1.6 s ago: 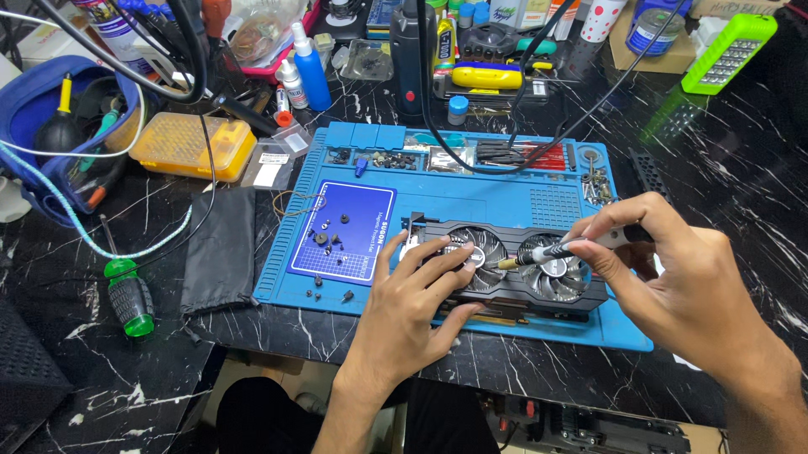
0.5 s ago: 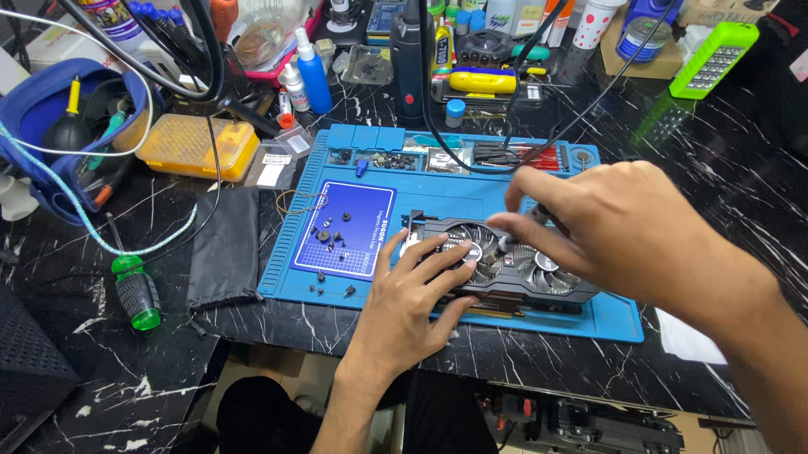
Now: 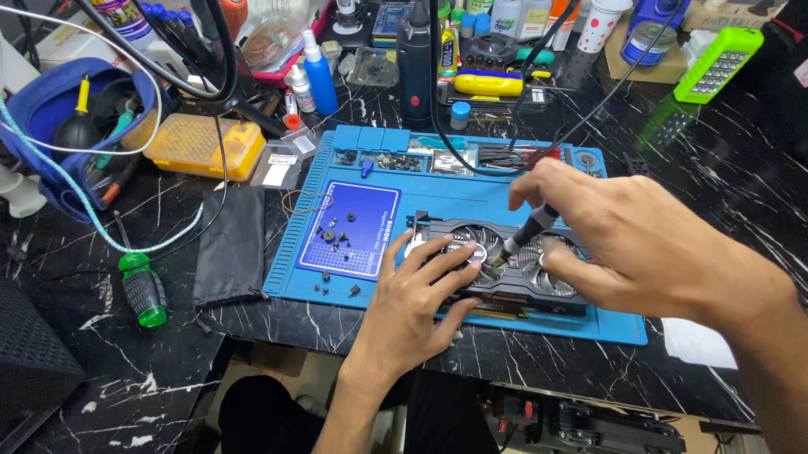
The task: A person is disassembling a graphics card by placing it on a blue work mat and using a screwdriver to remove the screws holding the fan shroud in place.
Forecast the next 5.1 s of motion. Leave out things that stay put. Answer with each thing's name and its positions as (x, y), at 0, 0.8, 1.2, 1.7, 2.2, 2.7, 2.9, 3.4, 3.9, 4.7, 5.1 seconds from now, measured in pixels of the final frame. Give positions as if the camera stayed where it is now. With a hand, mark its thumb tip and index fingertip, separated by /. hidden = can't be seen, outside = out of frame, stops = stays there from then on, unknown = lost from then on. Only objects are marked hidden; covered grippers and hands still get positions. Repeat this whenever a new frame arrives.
grey and black precision screwdriver: (532, 228) (530, 230) (534, 229) (541, 231) (579, 211) (583, 238) (583, 242) (590, 251) (584, 251) (576, 247) (578, 254)
right hand: (536, 237)/(517, 205) (542, 243)/(517, 209) (538, 246)/(522, 211) (554, 242)/(528, 212) (573, 221)/(587, 197) (578, 247)/(592, 225) (583, 247)/(600, 231) (578, 248)/(607, 245) (572, 248)/(601, 241) (574, 239)/(601, 237) (569, 249)/(598, 245)

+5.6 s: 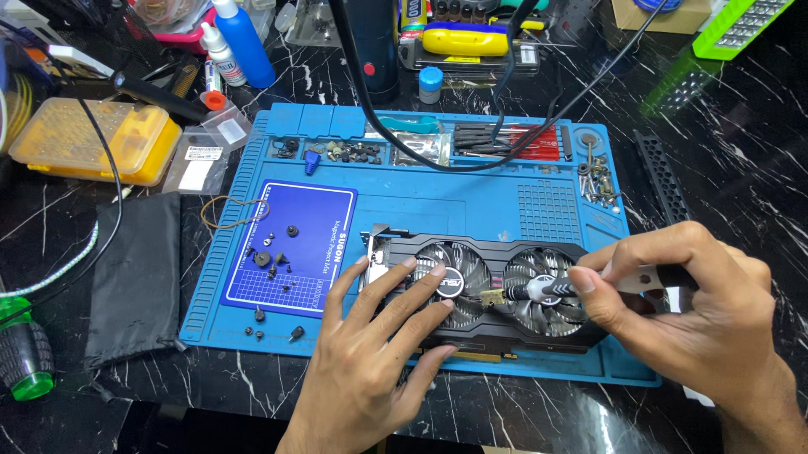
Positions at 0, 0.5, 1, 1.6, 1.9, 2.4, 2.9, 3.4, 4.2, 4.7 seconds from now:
grey and black precision screwdriver: (583, 286) (581, 299) (527, 263) (530, 261) (543, 249) (501, 293) (511, 270) (540, 246) (532, 243) (523, 274)
left hand: (455, 345)/(450, 309) (456, 347)/(449, 307) (450, 346)/(436, 283) (448, 345)/(444, 284) (448, 345)/(444, 290) (447, 342)/(445, 288) (446, 344)/(446, 293) stops
right hand: (580, 272)/(615, 275) (562, 297)/(594, 288) (508, 284)/(507, 241) (509, 273)/(516, 226) (529, 266)/(531, 217) (495, 293)/(505, 276) (493, 299)/(493, 254) (518, 275)/(524, 218) (485, 264)/(513, 223) (536, 310)/(501, 256)

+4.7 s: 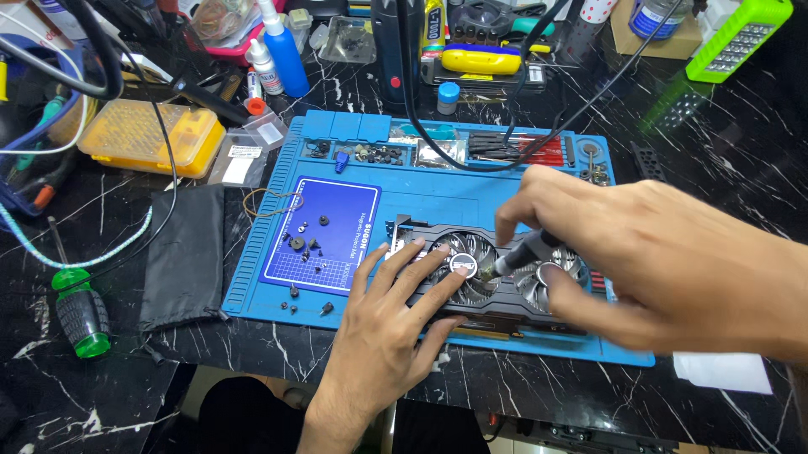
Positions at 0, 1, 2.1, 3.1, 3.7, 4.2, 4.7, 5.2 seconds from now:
grey and black precision screwdriver: (530, 248) (535, 255) (543, 248) (605, 238) (587, 264) (573, 282) (587, 252) (585, 237)
right hand: (541, 278)/(511, 234) (536, 273)/(537, 237) (561, 274)/(529, 227) (599, 239)/(632, 211) (577, 268)/(613, 255) (563, 292)/(605, 283) (588, 240)/(625, 237) (582, 225)/(612, 221)

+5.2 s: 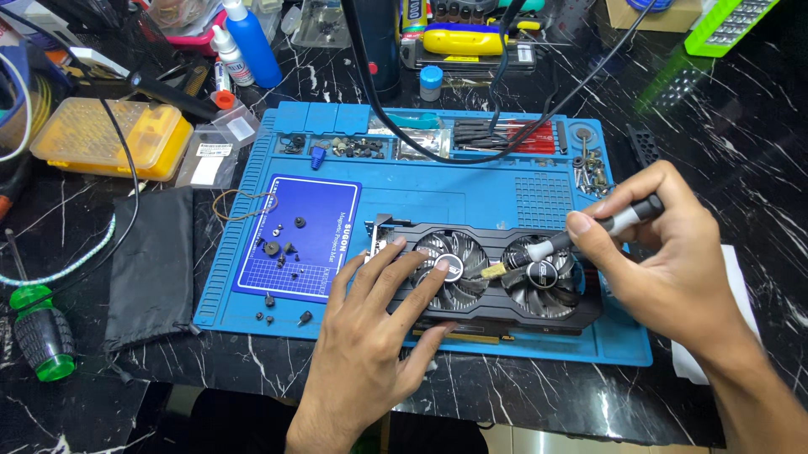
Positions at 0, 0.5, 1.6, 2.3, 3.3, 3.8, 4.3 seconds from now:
grey and black precision screwdriver: (578, 235) (579, 232) (552, 239) (560, 282) (192, 358) (182, 323) (182, 319)
black-handled tool: (170, 95) (170, 95) (170, 95) (170, 95) (170, 95) (159, 85) (183, 83)
left hand: (450, 325)/(446, 266) (450, 325)/(447, 266) (448, 325)/(448, 268) (459, 348)/(419, 270) (103, 300)/(150, 299) (127, 270)/(153, 279) (133, 269)/(156, 278)
right hand: (575, 221)/(607, 216) (580, 212)/(613, 211) (558, 212)/(586, 212) (568, 283)/(630, 287) (186, 193)/(166, 166) (180, 94)/(142, 69) (179, 97)/(166, 65)

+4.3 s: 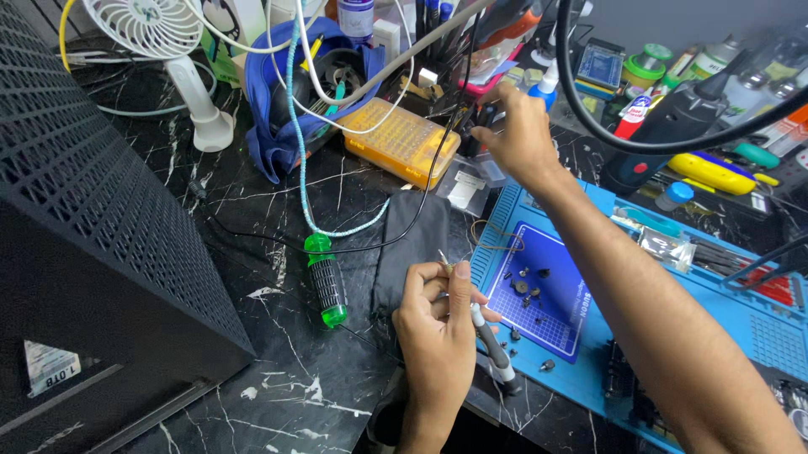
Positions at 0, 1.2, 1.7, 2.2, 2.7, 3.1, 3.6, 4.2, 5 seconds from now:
grey and black precision screwdriver: (482, 325) (479, 330) (482, 327) (479, 329) (479, 329) (479, 330) (480, 329) (482, 329) (457, 346)
metal tweezers: hidden hidden hidden hidden hidden hidden hidden (467, 85) (585, 146)
left hand: (464, 267)/(460, 279) (462, 272)/(458, 282) (464, 270)/(461, 280) (463, 271)/(459, 279) (463, 270)/(459, 279) (462, 272)/(458, 281) (464, 271)/(459, 280) (467, 271)/(464, 280) (424, 272)/(440, 273)
right hand: (473, 132)/(481, 107) (471, 132)/(457, 119) (464, 87)/(463, 76) (465, 94)/(468, 101) (480, 117)/(442, 113) (457, 114)/(449, 116) (431, 105)/(435, 101) (468, 73)/(466, 71) (583, 148)/(591, 153)

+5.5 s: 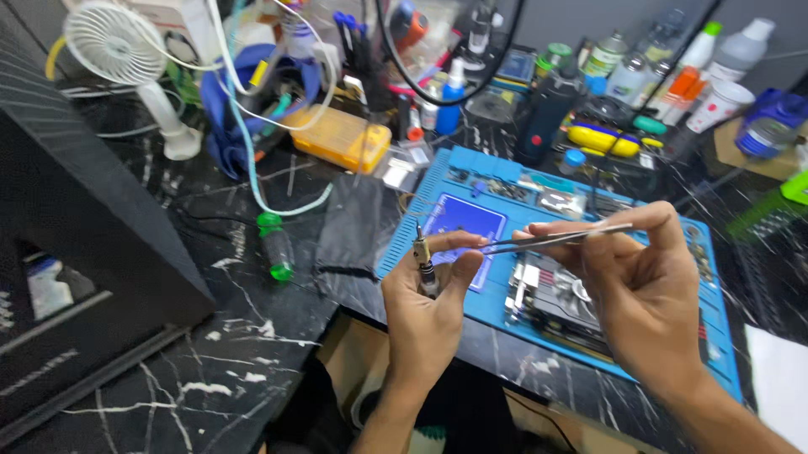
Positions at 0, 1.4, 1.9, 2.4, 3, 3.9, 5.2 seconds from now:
grey and black precision screwdriver: (428, 275) (568, 355) (575, 354) (575, 354) (573, 357) (569, 358) (566, 356)
metal tweezers: (555, 237) (668, 275) (658, 279) (661, 280) (664, 297) (657, 287) (661, 281)
left hand: (476, 250)/(479, 244) (603, 333)/(581, 301) (613, 336)/(576, 301) (612, 333)/(579, 300) (608, 333)/(578, 303) stops
right hand: (595, 239)/(604, 238) (646, 288)/(646, 273) (633, 289)/(640, 280) (634, 294)/(641, 284) (633, 303)/(647, 294) (636, 295)/(635, 293) (632, 291)/(633, 284)

